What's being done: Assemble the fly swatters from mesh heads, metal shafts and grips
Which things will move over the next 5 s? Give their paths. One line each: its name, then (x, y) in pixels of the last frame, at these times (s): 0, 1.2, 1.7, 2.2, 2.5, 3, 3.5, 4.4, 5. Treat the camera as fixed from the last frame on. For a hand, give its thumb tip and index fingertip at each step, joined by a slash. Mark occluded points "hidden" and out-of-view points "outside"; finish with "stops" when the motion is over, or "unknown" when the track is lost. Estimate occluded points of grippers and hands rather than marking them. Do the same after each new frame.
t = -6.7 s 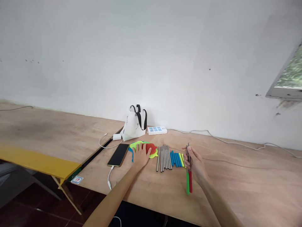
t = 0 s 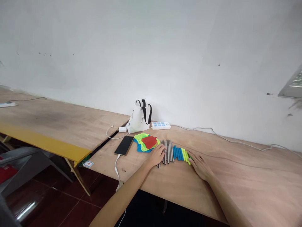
left hand: (162, 151)/(167, 151) (171, 152)/(171, 152) (173, 154)/(173, 153) (175, 154)/(176, 153) (180, 156)/(181, 154) (179, 157)/(180, 155) (179, 159)/(179, 156) stops
right hand: (189, 160)/(185, 153) (182, 158)/(179, 149) (180, 159)/(177, 152) (181, 158)/(178, 153) (183, 156)/(179, 153) (193, 151)/(190, 148) (194, 152)/(191, 150) (191, 163)/(190, 152) (189, 161)/(190, 153)

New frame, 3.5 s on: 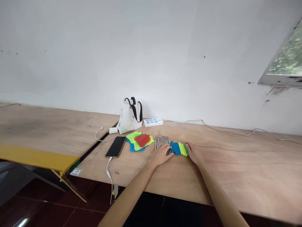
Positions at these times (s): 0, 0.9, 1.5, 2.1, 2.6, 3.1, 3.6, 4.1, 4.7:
left hand: (173, 154)/(173, 150) (173, 154)/(174, 149) (173, 154)/(175, 150) (172, 154)/(171, 153) (174, 156)/(172, 157) (171, 147)/(172, 151) (167, 150)/(168, 145) (163, 144)/(164, 143) (160, 144)/(162, 143)
right hand: (187, 145)/(184, 144) (184, 156)/(183, 145) (183, 154)/(183, 146) (186, 152)/(187, 146) (189, 152)/(187, 147) (190, 147)/(187, 144) (189, 140)/(188, 140) (186, 141)/(186, 141) (163, 160)/(160, 151)

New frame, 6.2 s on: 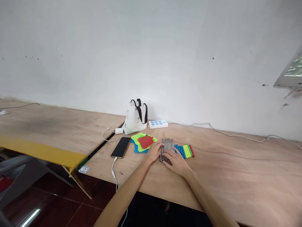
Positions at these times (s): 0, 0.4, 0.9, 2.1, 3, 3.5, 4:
left hand: (159, 148)/(165, 146) (162, 146)/(165, 146) (164, 148)/(166, 147) (169, 160)/(169, 151) (168, 163)/(168, 152) (168, 160)/(167, 153) (167, 162)/(168, 154)
right hand: (164, 161)/(162, 156) (163, 161)/(162, 156) (167, 160)/(165, 155) (172, 161)/(170, 152) (173, 160)/(171, 155) stops

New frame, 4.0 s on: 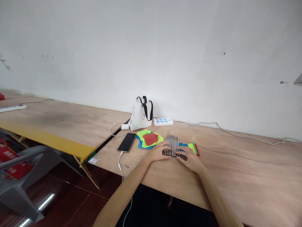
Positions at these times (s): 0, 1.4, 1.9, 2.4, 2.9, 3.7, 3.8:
left hand: (171, 159)/(172, 151) (169, 156)/(172, 151) (168, 156)/(172, 153) (170, 156)/(172, 153) (167, 147)/(169, 147) (164, 147)/(169, 148) (164, 147)/(169, 147)
right hand: (178, 157)/(175, 153) (180, 157)/(174, 154) (179, 156)/(174, 153) (181, 153)/(176, 151) (184, 153)/(177, 151) stops

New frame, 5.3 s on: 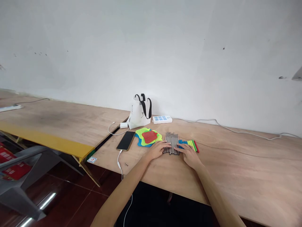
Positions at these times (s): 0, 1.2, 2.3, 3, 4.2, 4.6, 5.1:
left hand: (162, 149)/(172, 148) (163, 151)/(175, 147) (162, 149)/(172, 145) (158, 147)/(169, 145) (158, 147)/(167, 142) (158, 147)/(168, 144) (160, 149)/(172, 144)
right hand: (186, 154)/(173, 147) (181, 153)/(168, 148) (186, 154)/(171, 147) (190, 152)/(178, 147) (190, 152)/(179, 145) (189, 152)/(177, 146) (185, 153)/(172, 145)

